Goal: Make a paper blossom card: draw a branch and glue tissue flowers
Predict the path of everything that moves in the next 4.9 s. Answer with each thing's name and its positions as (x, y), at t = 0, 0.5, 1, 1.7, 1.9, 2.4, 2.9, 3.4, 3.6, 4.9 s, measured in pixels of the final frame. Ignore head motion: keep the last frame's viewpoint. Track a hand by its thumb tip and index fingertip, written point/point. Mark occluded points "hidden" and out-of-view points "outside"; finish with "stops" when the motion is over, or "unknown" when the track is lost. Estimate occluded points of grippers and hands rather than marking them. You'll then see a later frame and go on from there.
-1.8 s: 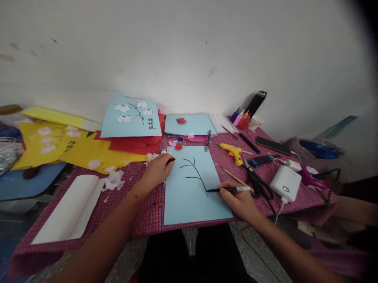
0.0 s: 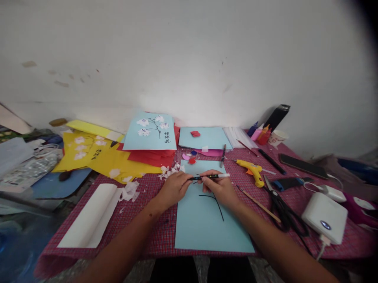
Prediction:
black marker pen with white end: (211, 177) (232, 161) (229, 164) stops
black pen cap: (194, 178) (223, 170) hidden hidden hidden hidden hidden hidden hidden hidden
left hand: (191, 182)/(195, 180) (178, 164)/(179, 159) (164, 163)/(166, 159) (180, 175)/(181, 174) (183, 181)/(186, 176) (185, 187)/(187, 182) (186, 189)/(190, 183) (188, 188)/(190, 185) (188, 183)/(187, 183) outside
right hand: (203, 177)/(201, 176) (231, 156)/(225, 162) (231, 169)/(232, 173) (228, 163)/(225, 165) (223, 172)/(219, 173) (224, 175)/(221, 179) (217, 174)/(214, 174) (219, 171)/(214, 172) (231, 162)/(225, 160) (233, 160)/(228, 157)

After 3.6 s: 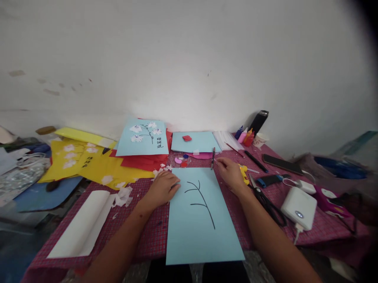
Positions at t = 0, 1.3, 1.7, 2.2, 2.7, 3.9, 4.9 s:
yellow hot glue gun: (244, 172) (244, 172) (244, 172) (235, 166) (240, 170) (225, 164) (208, 168)
left hand: (180, 185)/(180, 186) outside/(239, 272) (168, 160)/(167, 171) (172, 168)/(172, 171) (175, 171)/(173, 176) (179, 188)/(182, 183) (180, 188)/(182, 183)
right hand: (219, 163)/(214, 162) (221, 162)/(217, 159) (224, 159)/(223, 153) (231, 164)/(230, 168) (246, 170)/(249, 174) (226, 168)/(227, 167) (217, 174)/(217, 174)

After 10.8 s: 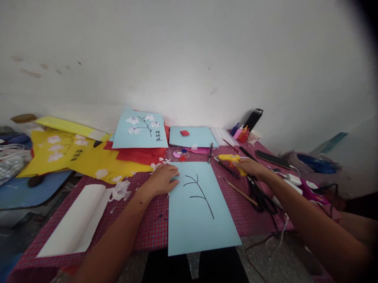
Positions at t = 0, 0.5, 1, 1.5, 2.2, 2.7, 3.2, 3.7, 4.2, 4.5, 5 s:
small white tissue flower: hidden hidden hidden hidden hidden hidden (175, 159) (190, 172) stops
left hand: (178, 181)/(180, 176) (178, 181)/(180, 176) (161, 160)/(164, 160) (167, 164)/(171, 162) (164, 162)/(168, 161) (166, 160)/(164, 164) (173, 159)/(174, 160) (188, 171)/(188, 174) (188, 170)/(191, 171) (191, 172)/(193, 172) (190, 172)/(192, 176)

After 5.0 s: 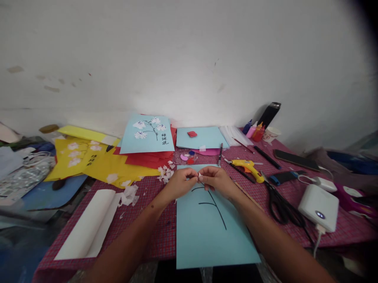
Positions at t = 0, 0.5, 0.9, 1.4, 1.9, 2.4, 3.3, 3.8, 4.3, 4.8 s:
yellow hot glue gun: (247, 167) (247, 167) (247, 167) (247, 167) (247, 167) (247, 167) (247, 167) (245, 166) (254, 155) (228, 147)
small white tissue flower: (200, 177) (211, 172) (209, 175) stops
left hand: (197, 177)/(200, 181) (190, 178)/(192, 180) (188, 178)/(189, 181) (188, 179)/(189, 181) (188, 179)/(189, 181) (188, 178)/(188, 181) (172, 167)/(173, 168) (185, 178)/(185, 182) (188, 182)/(190, 183) (189, 182)/(190, 183)
right hand: (198, 178)/(199, 175) (212, 172)/(213, 175) (212, 176)/(209, 178) (210, 176)/(208, 178) (210, 177)/(207, 179) (217, 176)/(211, 174) (220, 170)/(217, 170) (250, 172)/(252, 174) (258, 165)/(257, 163) (231, 155)/(234, 156)

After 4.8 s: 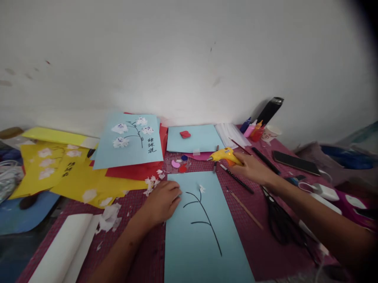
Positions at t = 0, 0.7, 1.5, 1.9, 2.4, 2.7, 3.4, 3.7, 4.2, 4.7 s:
yellow hot glue gun: (225, 156) (214, 164) (208, 169) (209, 169) (210, 169) (211, 169) (215, 169) (216, 169) (217, 171) (220, 179)
right hand: (228, 166)/(231, 166) (219, 172)/(223, 167) (217, 173)/(218, 169) (217, 173)/(218, 169) (219, 173)/(221, 170) (221, 173)/(223, 170) (224, 174)/(227, 171) (225, 175)/(227, 171) (227, 176)/(229, 173) (231, 185)/(228, 179)

